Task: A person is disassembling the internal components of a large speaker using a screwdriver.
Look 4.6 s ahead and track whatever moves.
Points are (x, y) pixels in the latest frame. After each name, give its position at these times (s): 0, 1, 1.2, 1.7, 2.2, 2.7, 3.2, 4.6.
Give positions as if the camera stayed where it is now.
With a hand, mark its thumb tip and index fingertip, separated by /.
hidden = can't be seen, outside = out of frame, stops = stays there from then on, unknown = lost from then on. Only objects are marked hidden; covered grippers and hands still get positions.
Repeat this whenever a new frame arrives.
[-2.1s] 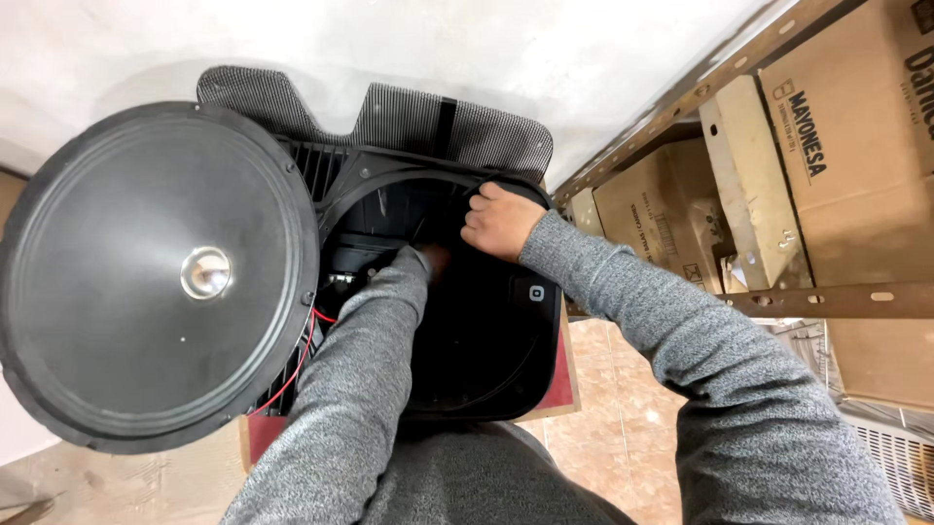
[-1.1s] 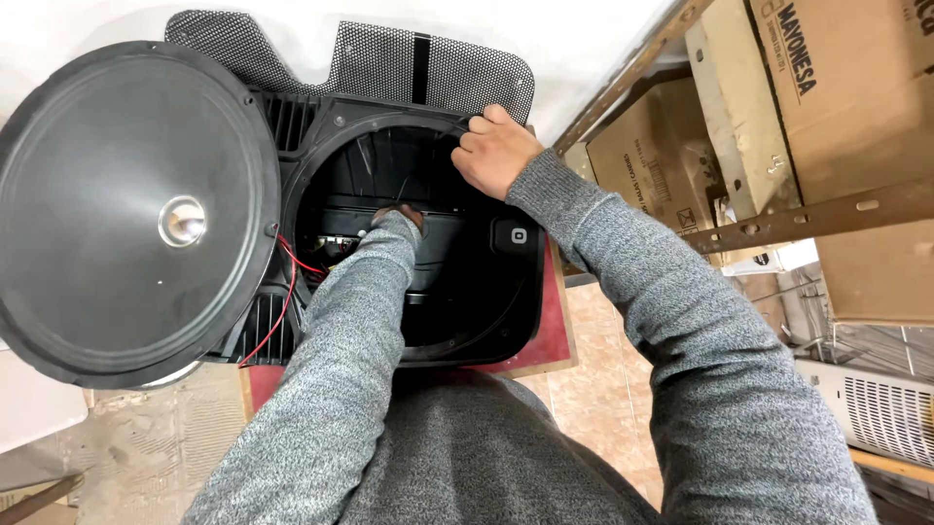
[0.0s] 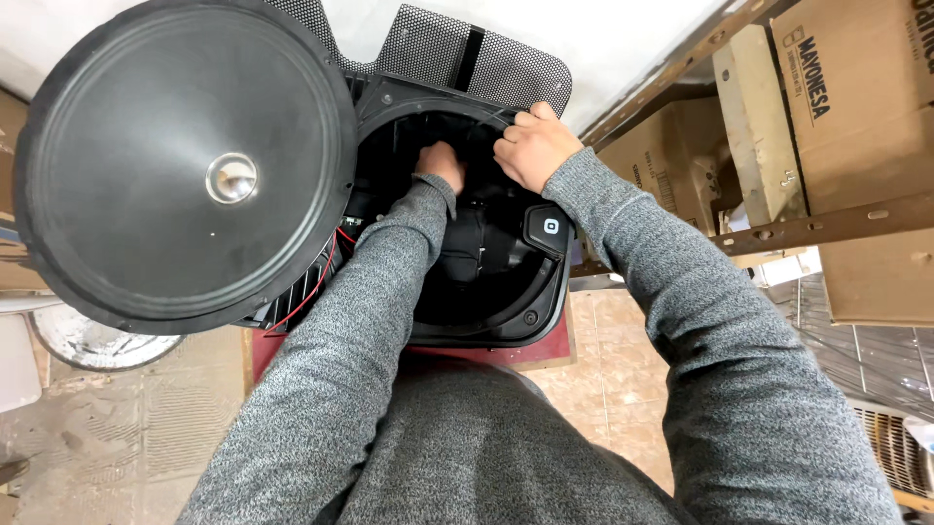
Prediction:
left hand: (462, 168)/(459, 173) (464, 175)/(463, 177) (473, 181)/(470, 179) (490, 194)/(491, 197) (490, 194)/(490, 194) (517, 203)/(501, 187) (509, 190)/(493, 188) (525, 197)/(515, 181)
right hand: (492, 154)/(510, 153) (519, 176)/(516, 166) (501, 172)/(509, 169) (504, 175)/(508, 174) (507, 174)/(510, 174) (508, 174)/(523, 182) (505, 167)/(517, 168) (509, 171)/(518, 169)

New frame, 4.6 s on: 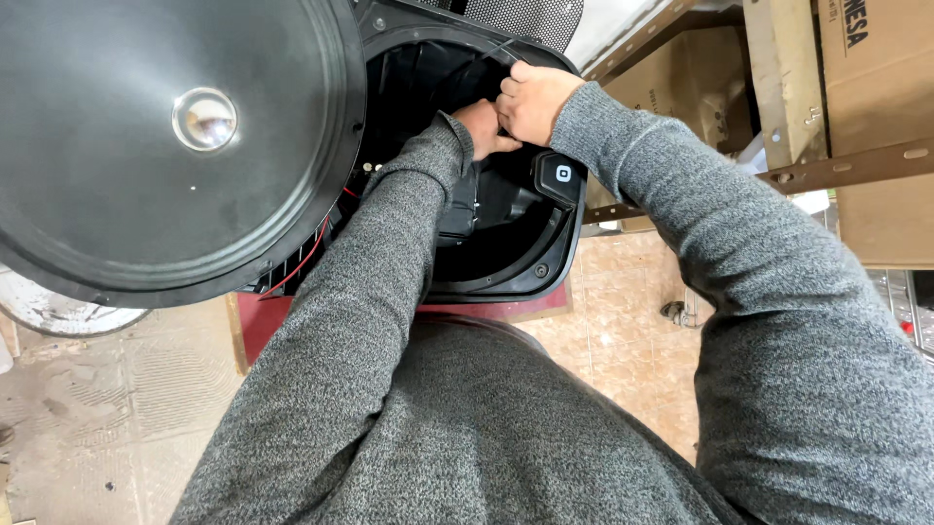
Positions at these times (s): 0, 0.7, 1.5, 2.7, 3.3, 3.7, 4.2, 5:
screwdriver with yellow and black handle: (502, 130) (487, 134) (489, 132) hidden hidden hidden (491, 125) (484, 134)
left hand: (519, 147)/(509, 130) (493, 152)/(476, 148) (495, 142)/(479, 140) (502, 140)/(480, 139) (496, 133)/(478, 127) (493, 136)/(477, 133) (486, 136)/(478, 131) (478, 132)/(473, 130)
right hand: (505, 118)/(514, 116) (496, 105)/(504, 109) (488, 116)/(497, 117) (485, 112)/(502, 115) (486, 111)/(495, 108) (492, 140)/(499, 110) (489, 117)/(502, 112) (483, 138)/(491, 114)

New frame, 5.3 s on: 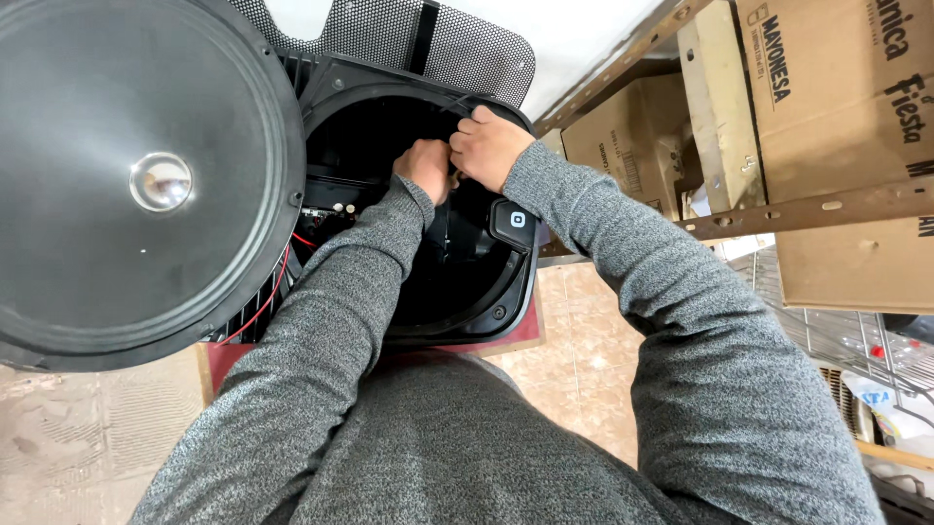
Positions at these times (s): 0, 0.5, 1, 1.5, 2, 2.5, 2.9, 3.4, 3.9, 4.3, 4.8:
left hand: (448, 171)/(443, 175) (461, 176)/(446, 173) (467, 178)/(453, 170) (465, 182)/(452, 168) (464, 181)/(455, 174) (461, 177)/(453, 171) (473, 186)/(454, 162) (468, 190)/(459, 165) (456, 187)/(451, 179) (461, 185)/(452, 176) (469, 188)/(454, 170)
right hand: (453, 171)/(464, 159) (461, 153)/(469, 154) (459, 156)/(474, 160) (460, 152)/(470, 155) (466, 158)/(476, 157) (459, 154)/(476, 159) (458, 160)/(471, 154) (460, 167)/(476, 162) (458, 164)/(469, 170) (453, 160)/(470, 161) (461, 156)/(476, 155)

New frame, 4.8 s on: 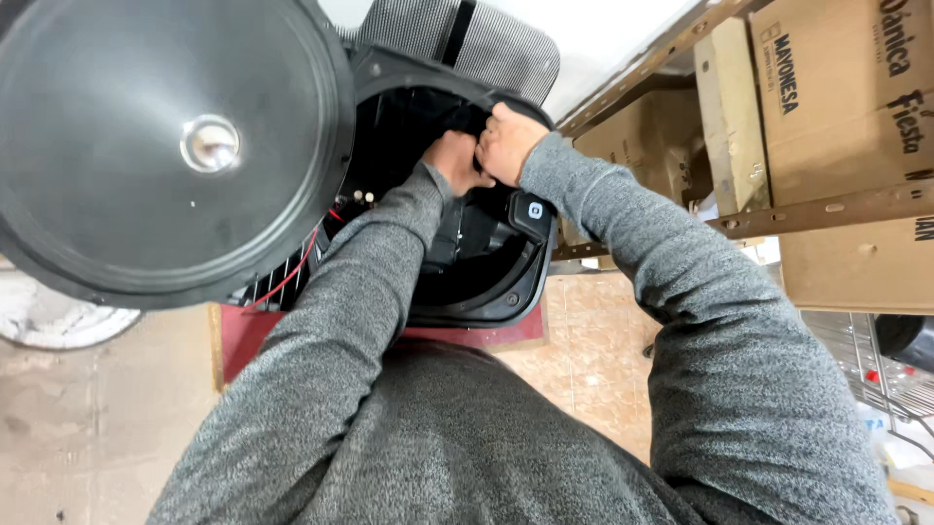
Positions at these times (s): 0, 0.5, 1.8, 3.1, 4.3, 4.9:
left hand: (486, 184)/(471, 167) (485, 181)/(469, 177) (466, 169)/(470, 174) (470, 173)/(467, 174) (474, 168)/(473, 173) (479, 167)/(481, 170)

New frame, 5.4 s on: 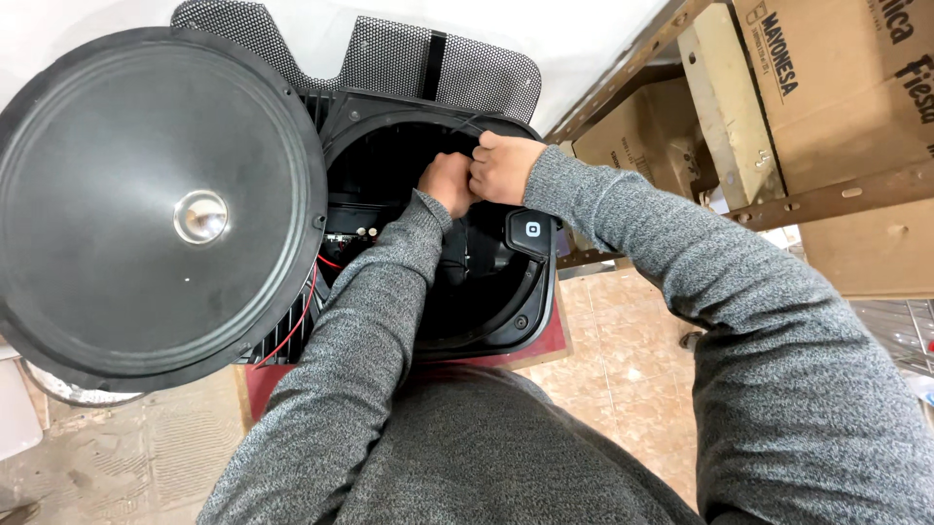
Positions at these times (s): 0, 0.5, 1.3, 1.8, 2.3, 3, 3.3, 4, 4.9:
right hand: (470, 168)/(484, 164) (472, 170)/(486, 175) (478, 163)/(488, 168) (475, 188)/(488, 181) (473, 187)/(486, 180) (466, 179)/(484, 177) (467, 185)/(483, 177) (462, 175)/(478, 182) (483, 196)/(494, 180)

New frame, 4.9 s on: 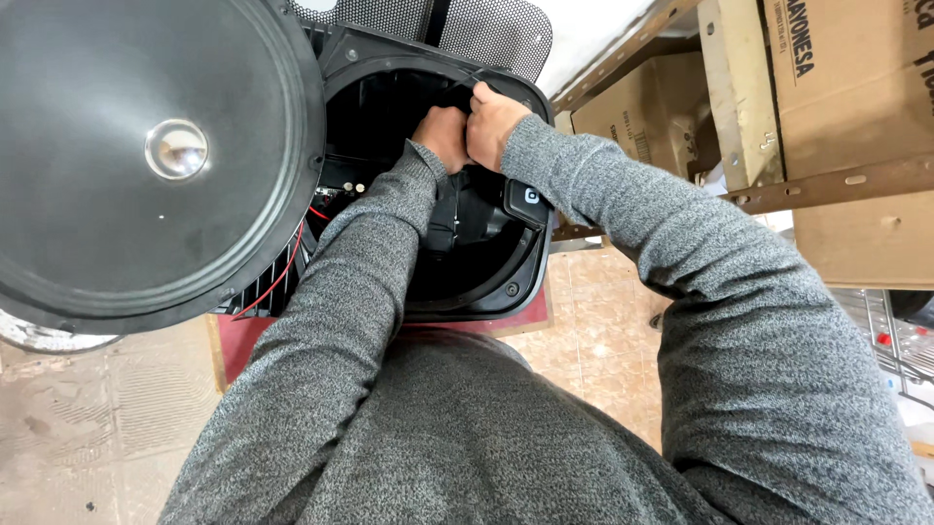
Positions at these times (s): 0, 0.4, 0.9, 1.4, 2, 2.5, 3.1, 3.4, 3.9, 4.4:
left hand: (477, 167)/(467, 149) (470, 168)/(463, 156) (472, 159)/(466, 148) (464, 147)/(464, 151) (471, 160)/(464, 151) (469, 165)/(464, 156) (462, 150)/(464, 152) (469, 164)/(466, 159) stops
right hand: (482, 160)/(494, 145) (468, 144)/(482, 147) (474, 149)/(487, 139) (465, 148)/(484, 142) (474, 142)/(490, 145) (476, 150)/(488, 138) (470, 142)/(486, 143) (474, 157)/(494, 149) (481, 149)/(497, 147) (474, 146)/(491, 150)

